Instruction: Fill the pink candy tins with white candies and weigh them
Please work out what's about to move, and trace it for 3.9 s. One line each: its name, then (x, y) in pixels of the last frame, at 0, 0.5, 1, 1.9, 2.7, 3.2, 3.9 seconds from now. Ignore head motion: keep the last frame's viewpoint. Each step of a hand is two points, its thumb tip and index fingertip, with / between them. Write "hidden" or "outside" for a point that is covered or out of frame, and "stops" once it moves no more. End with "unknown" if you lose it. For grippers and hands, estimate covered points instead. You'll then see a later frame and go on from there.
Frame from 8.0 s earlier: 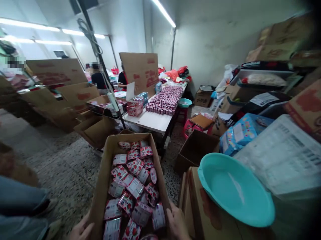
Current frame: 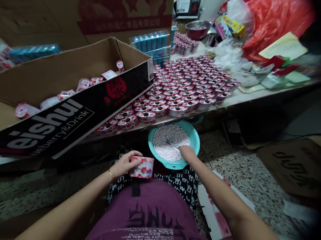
narrow metal scoop: (173, 146) (169, 145) (171, 140) (176, 134) (173, 139) (171, 136) (170, 138)
pink oval candy tin: (142, 167) (149, 140) (151, 138) (161, 136) (156, 137) (159, 136) (159, 136)
left hand: (142, 162)/(144, 156) (144, 142)/(145, 139) (146, 139)/(148, 136) (158, 137)/(158, 135) (152, 139)/(153, 136) (156, 138)/(157, 136) (155, 138)/(155, 135)
right hand: (184, 149)/(182, 149) (174, 150)/(171, 150) (182, 146)/(176, 147) (189, 134)/(186, 136) (183, 144)/(177, 142) (179, 135)/(177, 136) (172, 140)/(171, 137)

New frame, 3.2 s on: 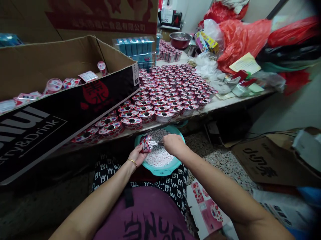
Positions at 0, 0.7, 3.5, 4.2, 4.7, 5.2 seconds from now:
narrow metal scoop: (158, 143) (157, 144) (155, 148) (155, 149) (162, 145) (160, 145)
pink oval candy tin: hidden hidden hidden (133, 150) (143, 146) (150, 146)
right hand: (166, 142)/(164, 143) (159, 147)/(158, 144) (161, 151)/(160, 156) (160, 158)/(156, 157) (170, 150)/(165, 150) (169, 144)/(168, 144)

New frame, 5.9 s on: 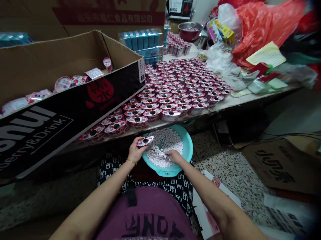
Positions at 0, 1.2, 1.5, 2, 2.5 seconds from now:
narrow metal scoop: (162, 154) (174, 142) (169, 151) hidden hidden
pink oval candy tin: (145, 141) (153, 142) (153, 143) (153, 144) (162, 142)
left hand: (148, 146)/(144, 139) (157, 147)/(153, 140) (156, 147)/(152, 140) (158, 147)/(155, 141) (167, 147)/(163, 138)
right hand: (169, 157)/(164, 155) (186, 146)/(180, 146) (171, 146)/(167, 142) (162, 147)/(155, 140) (168, 147)/(164, 137)

